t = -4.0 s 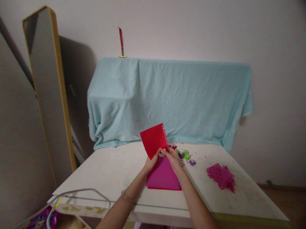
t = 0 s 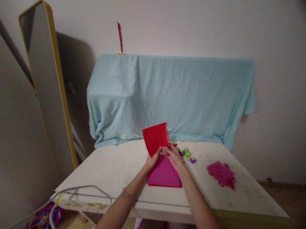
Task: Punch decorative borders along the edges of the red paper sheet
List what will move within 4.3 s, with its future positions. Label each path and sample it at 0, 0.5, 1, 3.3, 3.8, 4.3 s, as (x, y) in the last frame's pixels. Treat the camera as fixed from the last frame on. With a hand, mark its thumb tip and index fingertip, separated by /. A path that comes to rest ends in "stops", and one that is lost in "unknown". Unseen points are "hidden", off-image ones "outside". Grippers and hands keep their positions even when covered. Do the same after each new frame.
small red craft punch: (164, 150) (164, 150) (164, 150) (168, 147) stops
right hand: (165, 148)/(166, 146) (165, 148)/(165, 147) (165, 148)/(167, 147) (171, 145)/(170, 144) stops

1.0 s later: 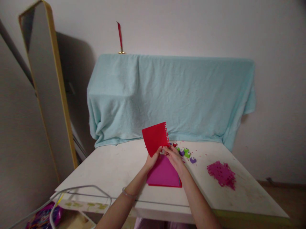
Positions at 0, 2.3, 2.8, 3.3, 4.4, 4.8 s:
small red craft punch: (164, 149) (168, 147) (169, 146) (170, 145) (164, 148) (164, 148)
right hand: (165, 148)/(167, 147) (171, 144)/(170, 144) (172, 144)/(172, 144) (172, 144)/(172, 143) (164, 149)/(165, 147) (163, 149)/(164, 146)

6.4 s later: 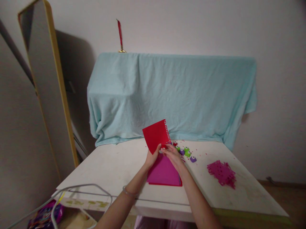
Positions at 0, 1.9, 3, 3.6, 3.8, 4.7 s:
left hand: (160, 145)/(160, 145) (160, 146)/(160, 146) (160, 145)/(161, 150) stops

